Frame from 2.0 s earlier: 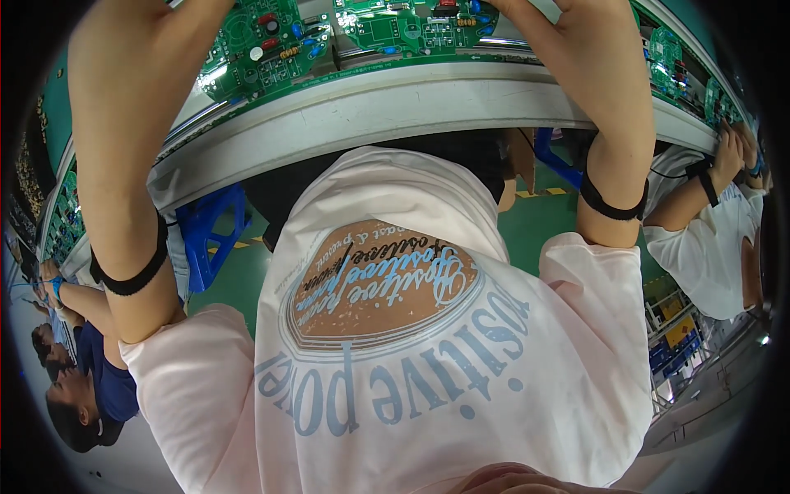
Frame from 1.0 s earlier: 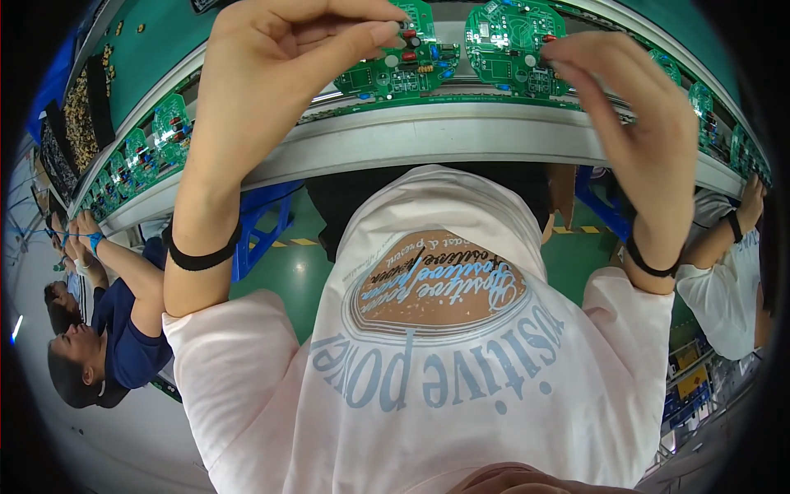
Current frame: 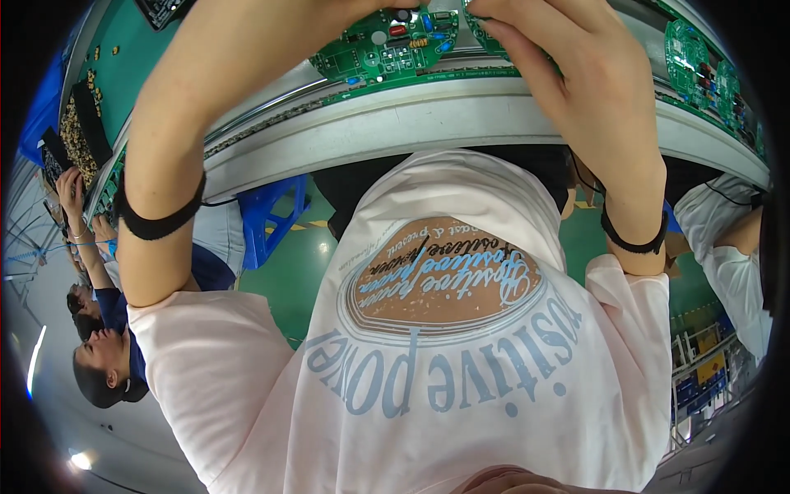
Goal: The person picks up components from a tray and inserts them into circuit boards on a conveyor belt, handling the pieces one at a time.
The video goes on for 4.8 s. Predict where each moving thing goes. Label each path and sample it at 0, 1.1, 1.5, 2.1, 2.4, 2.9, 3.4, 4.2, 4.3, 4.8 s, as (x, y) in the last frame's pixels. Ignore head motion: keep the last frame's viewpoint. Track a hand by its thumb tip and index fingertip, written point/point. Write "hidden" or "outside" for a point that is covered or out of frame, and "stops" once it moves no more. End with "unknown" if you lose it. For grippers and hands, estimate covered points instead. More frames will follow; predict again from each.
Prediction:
green circuit board: (496, 30) (503, 44) (501, 48) (635, 22) (684, 49) (706, 54) stops
green circuit board: (380, 43) (380, 43) (395, 48) outside stops
green circuit board: hidden hidden hidden (182, 118) (174, 119) (272, 47) (328, 21) stops
green circuit board: hidden hidden hidden hidden (126, 165) (167, 112) (172, 104) stops
left hand: outside (441, 53)/(454, 43) (435, 17)/(448, 6) (155, 68)/(146, 51) (196, 147)/(156, 124) (308, 99)/(251, 37) unknown
right hand: (476, 26)/(496, 8) (517, 38)/(512, 20) (503, 35)/(519, 20) (635, 52)/(632, 37) (673, 64)/(667, 46) unknown

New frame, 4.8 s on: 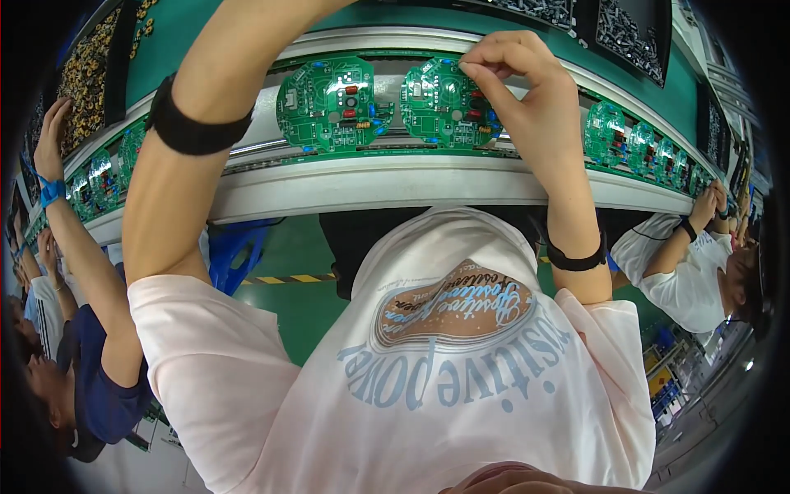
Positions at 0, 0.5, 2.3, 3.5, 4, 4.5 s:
small black capacitor: (463, 64) (463, 65) (493, 104) (493, 104) hidden hidden
small black capacitor: hidden (366, 19) (367, 95) stops
small black capacitor: hidden hidden hidden (488, 123) (474, 134) (480, 132)
left hand: outside (365, 8)/(370, 0) (355, 60)/(353, 51) unknown

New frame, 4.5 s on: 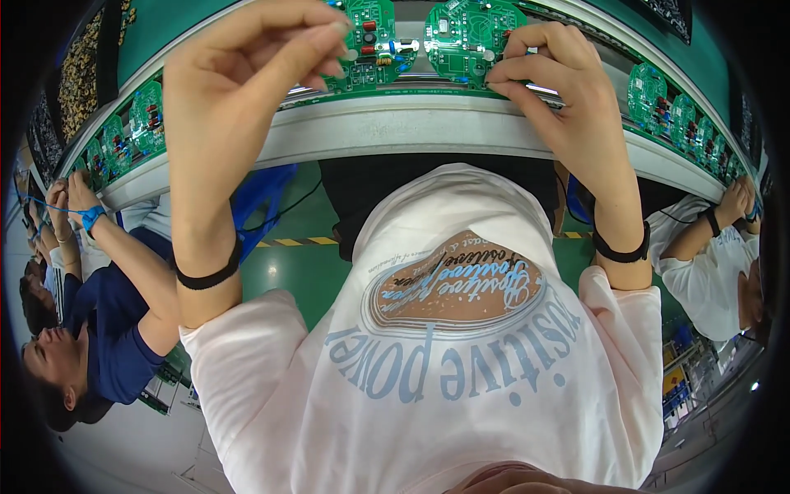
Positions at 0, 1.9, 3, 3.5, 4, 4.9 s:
small black capacitor: (347, 26) (359, 83) hidden hidden hidden hidden
small black capacitor: hidden hidden (566, 41) (532, 47) (546, 51) (549, 40)
left hand: (311, 37)/(326, 12) (344, 88)/(343, 78) unknown

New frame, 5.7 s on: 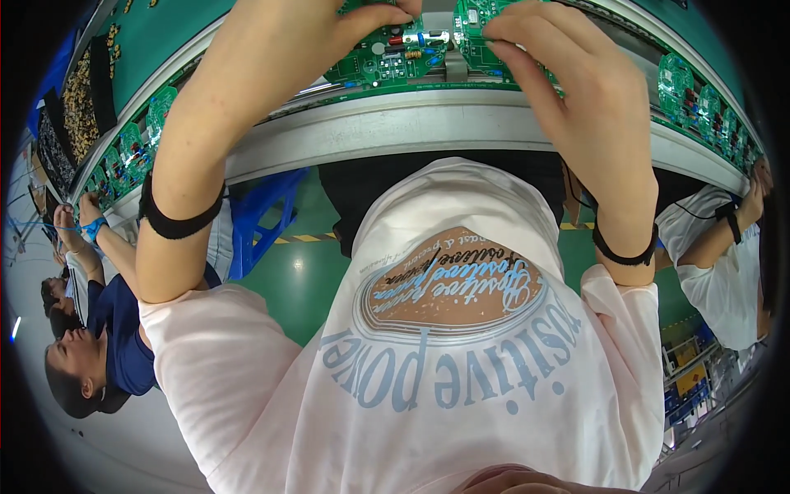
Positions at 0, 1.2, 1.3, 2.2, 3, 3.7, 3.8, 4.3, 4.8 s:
green circuit board: (380, 52) (399, 67) (404, 69) (611, 69) hidden hidden hidden (659, 74) (659, 74)
green circuit board: hidden hidden hidden (211, 104) (351, 45) (415, 42) (455, 38) stops
green circuit board: hidden hidden hidden (175, 126) (288, 63) (353, 52) stops
green circuit board: hidden hidden hidden (117, 168) (161, 123) (238, 91) stops
green circuit board: hidden hidden hidden hidden (120, 167) (131, 149) (133, 147) (160, 121) (159, 118)
left hand: (397, 11)/outside (404, 27)/(409, 21) (403, 28)/(405, 22) (182, 136)/(143, 123) (173, 126)/(153, 111) (154, 136)/(154, 115) (157, 133)/(157, 112) (185, 117)/(184, 90) unknown
right hand: (512, 51)/(497, 28) (498, 42)/(485, 22) (496, 37)/(486, 18) (666, 79)/(661, 67) outside (396, 19)/(340, 14) outside unknown

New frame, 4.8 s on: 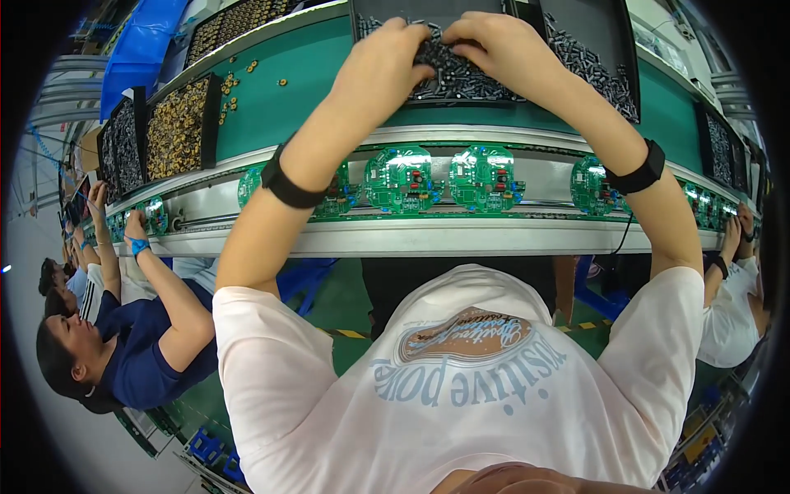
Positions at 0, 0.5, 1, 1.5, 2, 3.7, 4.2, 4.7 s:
small black capacitor: hidden (479, 50) (527, 152) (501, 153) (504, 152) (530, 176) stops
small black capacitor: hidden hidden hidden hidden (422, 102) (445, 172) stops
left hand: (423, 65)/(424, 40) (440, 37)/(437, 31) (450, 45)/(445, 37) (420, 48)/(426, 42) (407, 115)/(410, 109) (413, 143)/(414, 137) (410, 143)/(407, 138) (415, 144)/(418, 137)
right hand: (452, 47)/(443, 35) (489, 39)/(473, 52) (534, 155)/(528, 149) (510, 156)/(510, 150) (511, 154)/(511, 147) unknown

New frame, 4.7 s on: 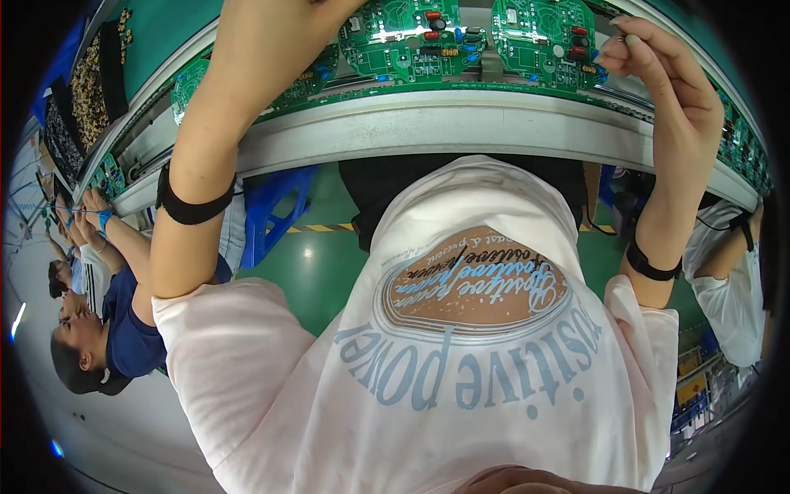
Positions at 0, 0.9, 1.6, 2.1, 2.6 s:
small black capacitor: (625, 37) (616, 52) (617, 70) (607, 72) (571, 76)
right hand: (643, 52)/(622, 24) (640, 66)/(618, 40) (635, 78)/(622, 59) (618, 79)/(609, 59) (586, 84)/(580, 71)

